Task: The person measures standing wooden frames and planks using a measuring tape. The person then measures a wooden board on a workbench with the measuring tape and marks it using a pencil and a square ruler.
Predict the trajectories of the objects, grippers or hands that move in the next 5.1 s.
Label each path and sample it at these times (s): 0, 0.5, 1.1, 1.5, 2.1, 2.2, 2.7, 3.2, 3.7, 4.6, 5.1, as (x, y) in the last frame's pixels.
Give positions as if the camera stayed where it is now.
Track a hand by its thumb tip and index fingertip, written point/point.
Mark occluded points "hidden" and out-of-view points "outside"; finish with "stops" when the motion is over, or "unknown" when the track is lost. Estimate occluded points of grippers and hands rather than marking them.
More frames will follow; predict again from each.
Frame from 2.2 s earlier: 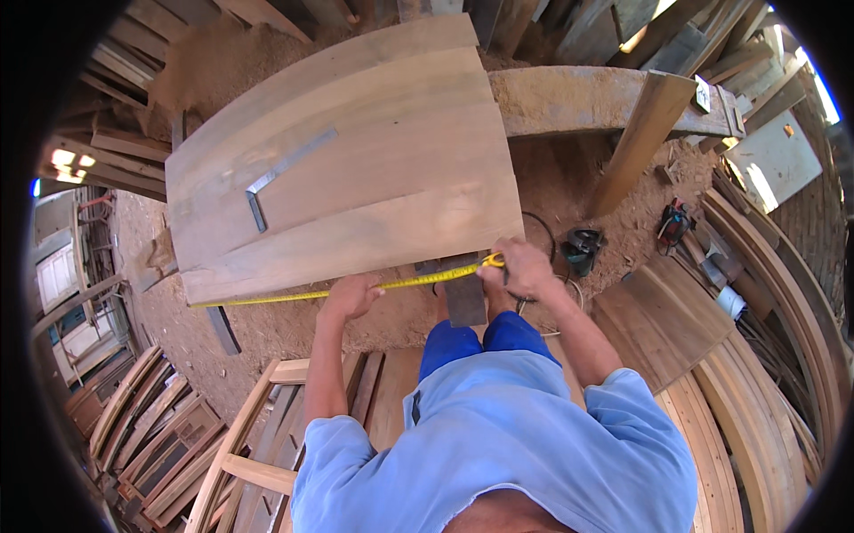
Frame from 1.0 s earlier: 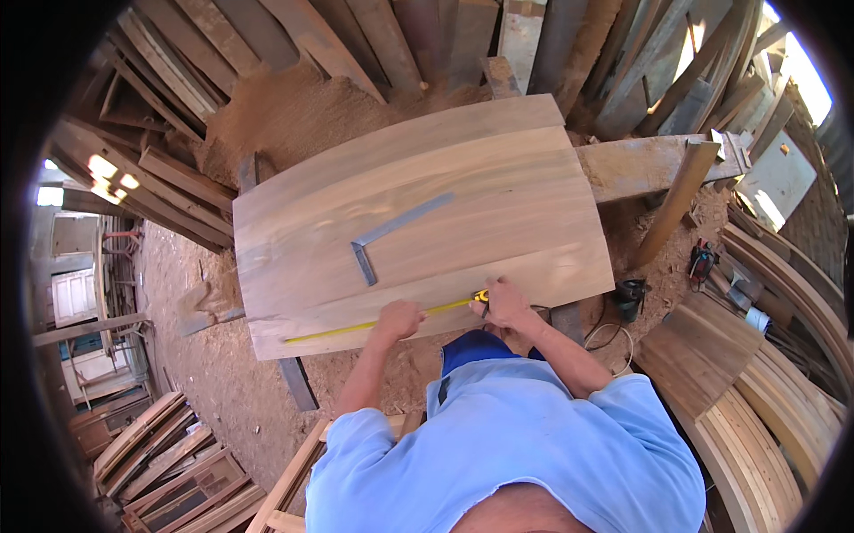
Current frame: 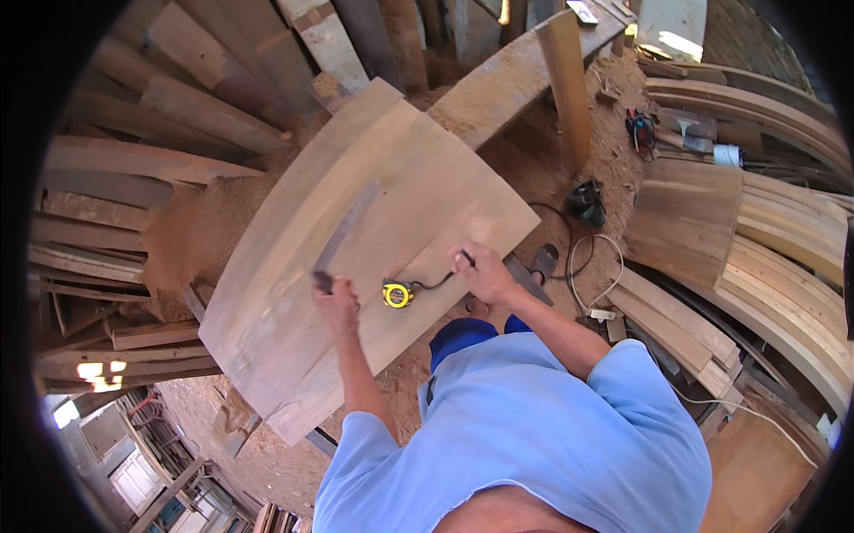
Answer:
metal square ruler with black handle: (339, 236) (481, 226) (484, 207) stops
dark pencil: (467, 257) hidden hidden hidden (525, 248) (524, 248) (525, 247) (538, 248) (534, 220) (531, 229) (533, 232)
left hand: (342, 274)/(340, 279) (505, 287)/(495, 257) (501, 272)/(503, 232) stops
right hand: (455, 269)/(449, 255) (511, 263)/(513, 268) (508, 256)/(511, 261) (511, 254)/(511, 255) (512, 256)/(511, 257) (512, 256)/(511, 256) (512, 255)/(511, 256) (528, 249)/(526, 253) (535, 220)/(531, 215) (529, 232)/(525, 227) (531, 235)/(526, 227)

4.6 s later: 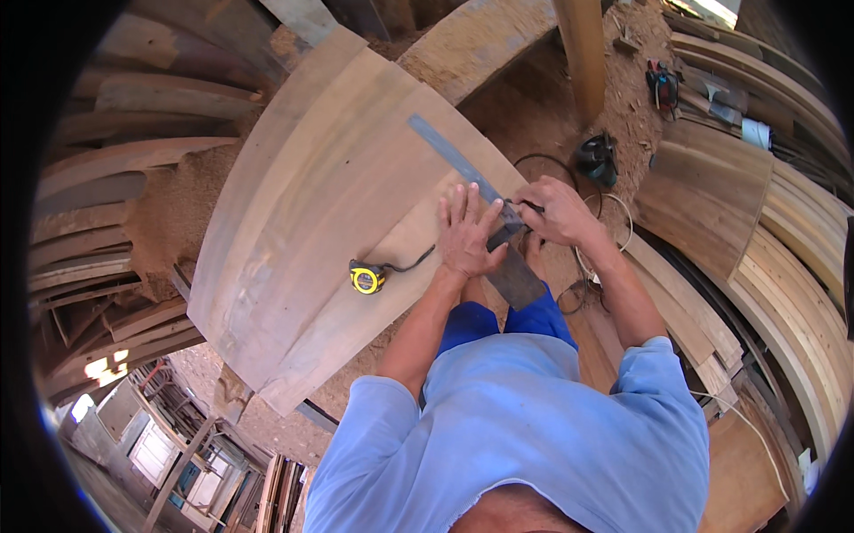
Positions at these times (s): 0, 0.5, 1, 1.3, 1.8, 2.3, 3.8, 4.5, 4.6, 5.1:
metal square ruler with black handle: (470, 173) (470, 173) (466, 169) (461, 165) (453, 159) (458, 162) (525, 23) (509, 11) stops
dark pencil: (528, 205) (530, 210) (517, 200) (544, 221) (481, 171) (479, 159) (547, 54) hidden hidden hidden
right hand: (526, 210)/(522, 201) (528, 214)/(522, 202) (512, 199)/(506, 188) (537, 229)/(533, 223) (470, 167)/(463, 154) (467, 156)/(460, 143) (529, 49)/(524, 55) (511, 187)/(526, 181) (517, 186)/(532, 180) (515, 219)/(525, 210)

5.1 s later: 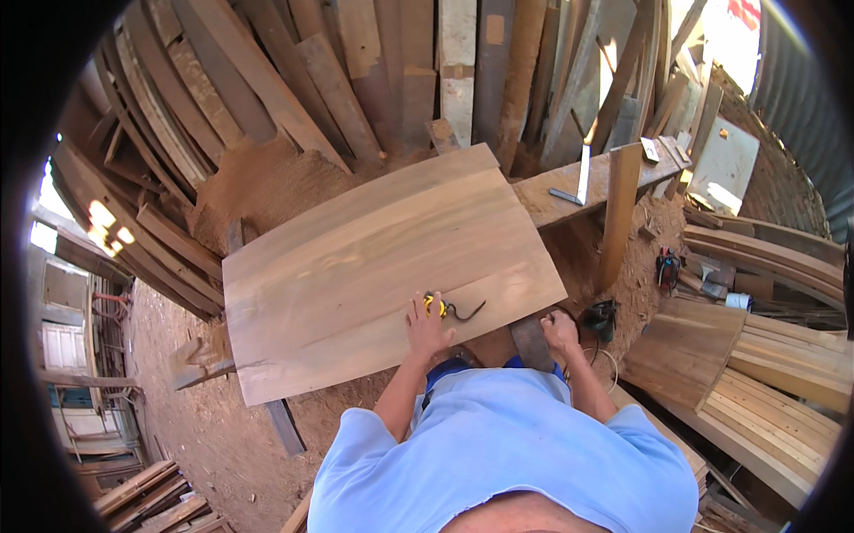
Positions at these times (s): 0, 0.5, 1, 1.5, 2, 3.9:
yellow measuring tape: (434, 305) (463, 321) (475, 356) (464, 354) (523, 337) (391, 297)
left hand: (448, 328)/(436, 292) (473, 326)/(461, 318) (476, 333)/(489, 342) (473, 344)/(470, 355) (332, 342)/(335, 349) (447, 293)/(416, 291)
right hand: (544, 318)/(550, 317) (479, 330)/(485, 310) (484, 358)/(478, 345) (469, 357)/(476, 348) (543, 336)/(530, 324) (371, 323)/(374, 315)

